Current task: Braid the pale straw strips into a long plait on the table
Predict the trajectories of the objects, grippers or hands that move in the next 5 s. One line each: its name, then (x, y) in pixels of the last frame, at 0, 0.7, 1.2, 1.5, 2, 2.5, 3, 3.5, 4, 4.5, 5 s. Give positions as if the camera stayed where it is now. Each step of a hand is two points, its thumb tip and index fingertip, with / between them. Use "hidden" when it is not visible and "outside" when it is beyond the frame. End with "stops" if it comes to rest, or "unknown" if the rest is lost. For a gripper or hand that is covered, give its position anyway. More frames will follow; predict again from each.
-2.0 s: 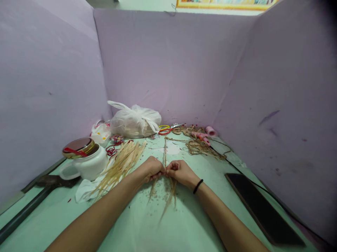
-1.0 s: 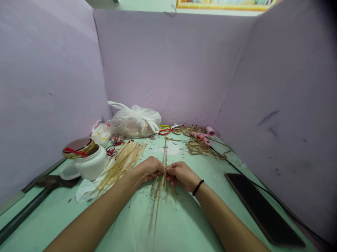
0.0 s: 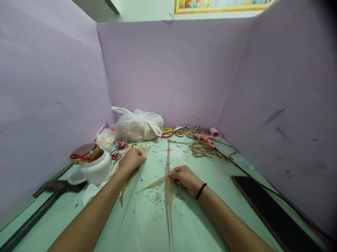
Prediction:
pale straw strip: (135, 165) (141, 167) (142, 174) (142, 174) (145, 181) (147, 192) (147, 193) (144, 202) (142, 200) (170, 211) (177, 215)
left hand: (141, 159)/(142, 159) (146, 164)/(146, 162) (140, 162)/(142, 162) (152, 161)/(152, 162) (159, 179)/(160, 179) (168, 174)/(164, 180) (161, 177)/(164, 181) (166, 176)/(166, 182) (166, 178)/(163, 178) (167, 177)/(167, 178) (174, 178)/(169, 175)

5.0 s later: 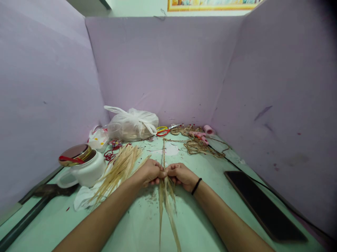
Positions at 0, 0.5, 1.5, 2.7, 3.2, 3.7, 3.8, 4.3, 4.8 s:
pale straw strip: (170, 213) (179, 208) (184, 209) hidden hidden hidden hidden hidden hidden
left hand: (168, 176)/(164, 174) (167, 176)/(161, 176) (164, 177)/(160, 175) (161, 177)/(161, 179) (160, 180)/(160, 184) (166, 180)/(163, 185) (159, 169)/(160, 172) (162, 179)/(159, 180) (163, 179)/(159, 178)
right hand: (167, 175)/(167, 175) (165, 173)/(169, 177) (170, 177)/(171, 182) (165, 176)/(165, 178) (165, 177)/(165, 177) (165, 178)/(164, 177) (165, 177)/(165, 178) (166, 178)/(165, 180) (166, 178)/(165, 181)

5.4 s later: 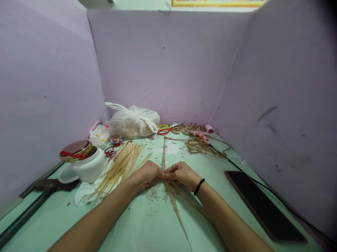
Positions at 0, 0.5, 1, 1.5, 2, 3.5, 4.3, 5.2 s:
left hand: (163, 177)/(160, 176) (163, 178)/(159, 177) (164, 177)/(158, 179) (161, 175)/(159, 176) (162, 172)/(159, 174) (159, 176)/(160, 180) (162, 180)/(162, 183) (166, 178)/(166, 180)

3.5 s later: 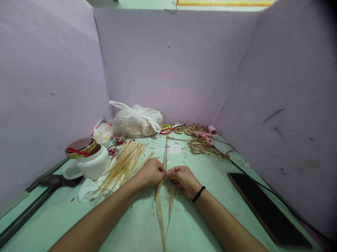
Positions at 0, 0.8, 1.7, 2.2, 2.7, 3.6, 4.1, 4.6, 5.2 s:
left hand: (162, 175)/(162, 180) (164, 179)/(164, 182) (168, 177)/(168, 180) (167, 177)/(168, 179) (168, 175)/(167, 177) (166, 181)/(163, 183) (170, 186)/(169, 191) (170, 176)/(169, 180) (167, 178)/(165, 180)
right hand: (167, 175)/(168, 176) (169, 176)/(171, 175) (169, 178)/(169, 178) (174, 177)/(172, 178) (174, 182)/(170, 187) (173, 177)/(172, 178) (171, 178)/(172, 177) (170, 178)/(170, 178) (172, 183)/(169, 186)

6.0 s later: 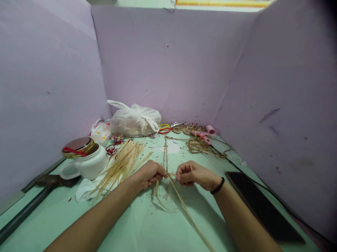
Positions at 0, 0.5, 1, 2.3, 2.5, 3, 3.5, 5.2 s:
pale straw strip: (142, 162) (142, 162) (143, 164) (191, 206) (184, 200) (162, 198) (151, 197) hidden
left hand: (166, 174)/(166, 175) (168, 182)/(166, 178) unknown
right hand: (179, 179)/(179, 180) (173, 156)/(171, 157) (149, 149)/(151, 150) (175, 177)/(176, 182) (174, 173)/(175, 179) (169, 174)/(172, 174) (171, 173)/(174, 175) (172, 178)/(172, 175)

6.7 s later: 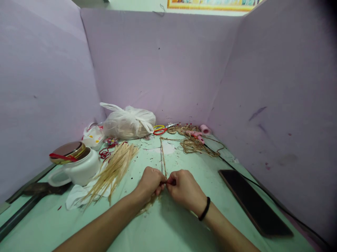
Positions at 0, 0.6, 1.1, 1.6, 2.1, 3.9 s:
left hand: (164, 181)/(164, 185) (166, 179)/(164, 181) (161, 183)/(160, 187) (171, 197)/(169, 202) (164, 184)/(162, 187) (166, 199)/(166, 198)
right hand: (171, 185)/(167, 189) (169, 175)/(169, 176) (168, 182)/(167, 185) (166, 182)/(167, 182) (165, 185)/(166, 184) (166, 186)/(168, 185)

